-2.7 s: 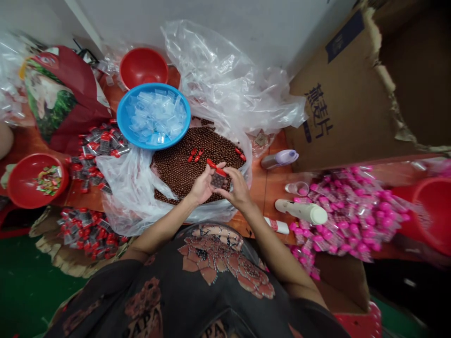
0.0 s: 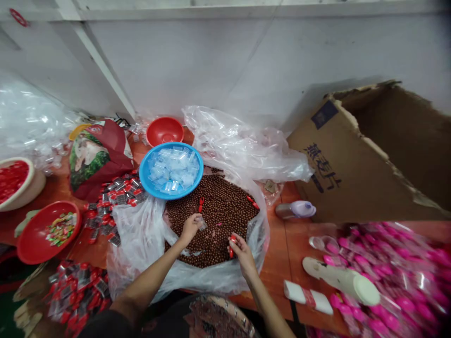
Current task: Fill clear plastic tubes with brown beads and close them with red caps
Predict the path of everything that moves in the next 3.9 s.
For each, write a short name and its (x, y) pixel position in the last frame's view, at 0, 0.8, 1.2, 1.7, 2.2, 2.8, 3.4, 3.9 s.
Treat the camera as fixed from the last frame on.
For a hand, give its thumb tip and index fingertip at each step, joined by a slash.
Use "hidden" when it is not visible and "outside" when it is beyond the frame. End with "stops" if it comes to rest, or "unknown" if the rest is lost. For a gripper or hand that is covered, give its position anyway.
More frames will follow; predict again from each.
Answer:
clear plastic tube: (202, 223) (208, 228) (216, 219) (232, 221) (244, 239) (242, 248) (235, 240) (235, 239)
red cap: (232, 247) (234, 251) (244, 257) (246, 258) (251, 253) (261, 252) (247, 239) (240, 232)
left hand: (203, 223)/(204, 217) (210, 228)/(209, 223) (216, 219)/(216, 214) (234, 223)/(233, 219) (244, 237)/(243, 232) (242, 248)/(240, 243) (230, 241)/(232, 234) (234, 245)/(232, 237)
right hand: (230, 241)/(231, 233) (232, 250)/(234, 242) (242, 253)/(244, 247) (253, 255)/(252, 251) (257, 257)/(255, 253) (263, 258)/(261, 251) (248, 246)/(247, 237) (245, 241)/(242, 233)

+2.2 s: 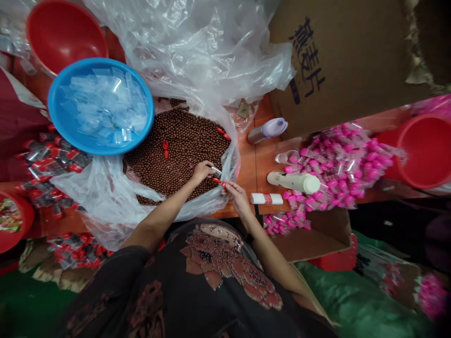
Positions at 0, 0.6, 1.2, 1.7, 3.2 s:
clear plastic tube: (216, 173) (214, 181) (205, 177) (203, 177) (194, 196)
red cap: (221, 183) (229, 180) (214, 173) (207, 169) (191, 184)
left hand: (215, 171)/(214, 167) (214, 181)/(212, 177) (199, 180)/(201, 172) (202, 182)/(200, 176) unknown
right hand: (226, 185)/(225, 182) (230, 185)/(230, 179) (216, 179)/(215, 171) (211, 176)/(210, 169) (193, 205)/(189, 184)

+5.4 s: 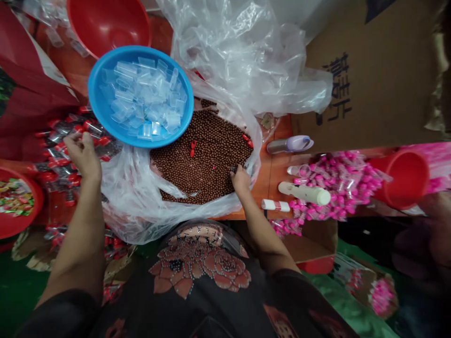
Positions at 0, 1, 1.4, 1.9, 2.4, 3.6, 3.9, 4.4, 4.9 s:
clear plastic tube: hidden (197, 166) (185, 165) (194, 164) (219, 175) (243, 186) (243, 189) (241, 195) (236, 192)
red cap: (192, 149) (192, 149) (190, 150) (211, 163) (227, 171) (251, 182) (250, 184) (243, 184) (237, 184)
left hand: (86, 135)/(81, 134) (200, 172)/(200, 166) (187, 169)/(188, 161) (198, 169)/(198, 159) (224, 181)/(225, 170) (249, 192)/(248, 181) (249, 194)/(248, 182) (246, 187)/(246, 183) (234, 175)/(239, 174)
right hand: (233, 172)/(237, 166) (212, 157)/(207, 155) (189, 153)/(188, 148) (212, 163)/(215, 156) (232, 174)/(226, 166) (255, 188)/(254, 177) (254, 191)/(254, 183) (244, 196)/(241, 183) (237, 197)/(237, 180)

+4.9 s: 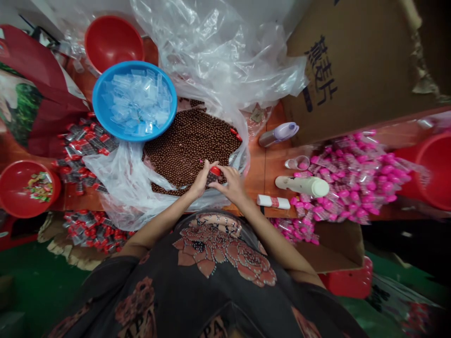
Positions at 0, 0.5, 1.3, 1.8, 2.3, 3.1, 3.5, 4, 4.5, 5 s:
clear plastic tube: hidden hidden hidden (181, 181) hidden hidden (227, 158) (213, 167) (210, 168) (204, 160)
red cap: (236, 134) (236, 134) (223, 136) (231, 162) (253, 167) (244, 162) (243, 166) (231, 159) (221, 160) (223, 152)
left hand: (209, 160)/(220, 162) (209, 164)/(216, 173) unknown
right hand: (211, 181)/(214, 167) (205, 186)/(208, 169) (226, 143)/(224, 137) (230, 164)/(230, 164) (250, 172)/(254, 170) (241, 167)/(245, 159) (242, 170)/(245, 164) (228, 165)/(228, 163) (223, 164)/(217, 161) (224, 158)/(223, 150)

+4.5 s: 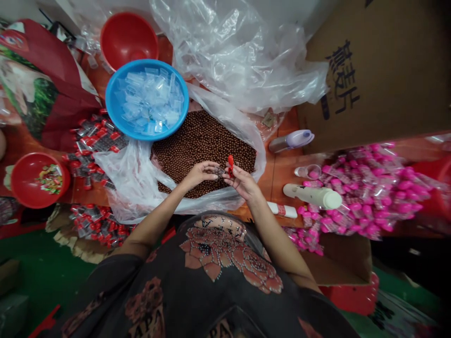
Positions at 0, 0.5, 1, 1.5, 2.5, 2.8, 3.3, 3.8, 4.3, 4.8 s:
clear plastic tube: (219, 172) (214, 164) (220, 160) (224, 157) (232, 155) (232, 158) (233, 160) (228, 177) (219, 179) (182, 180)
red cap: (230, 164) (232, 156) (235, 150) (234, 149) (232, 146) (233, 150) (237, 150) (231, 167) (223, 171) (181, 169)
left hand: (217, 178)/(219, 166) (214, 169)/(213, 159) (221, 167)/(220, 155) (223, 164)/(224, 153) (237, 163)/(240, 155) (237, 165)/(241, 156) (238, 163)/(240, 156) (230, 153)/(240, 159) (222, 162)/(228, 172) (180, 164)/(183, 166)
right hand: (233, 169)/(226, 165) (233, 162)/(233, 154) (236, 158)/(237, 147) (238, 156)/(237, 144) (241, 153)/(238, 145) (241, 158)/(237, 149) (228, 175)/(241, 149) (222, 182)/(234, 158) (216, 186)/(221, 164) (204, 188)/(205, 173)

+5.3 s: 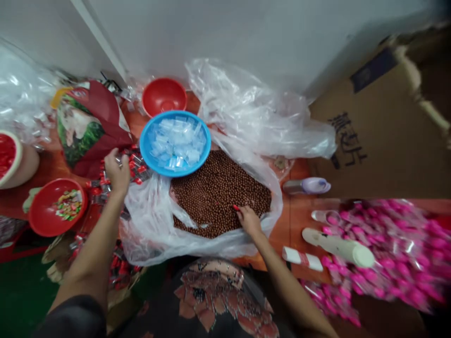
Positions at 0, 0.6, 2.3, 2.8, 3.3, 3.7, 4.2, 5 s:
red cap: hidden hidden hidden hidden (219, 145) (205, 188) stops
clear plastic tube: hidden hidden hidden hidden (234, 151) (243, 202) (236, 217) (245, 206)
blue basin of clear tubes: (175, 143) (171, 142) (166, 137) (166, 137) (166, 134) (172, 136) stops
left hand: (125, 155)/(118, 148) (175, 174)/(183, 168) (170, 167)/(179, 163) (171, 168)/(181, 165) (175, 170)/(181, 166) (185, 179)/(190, 176) (178, 162)/(176, 158) (176, 161)/(180, 164)
right hand: (239, 211)/(236, 208) (235, 146)/(242, 132) (210, 127)/(214, 126) unknown

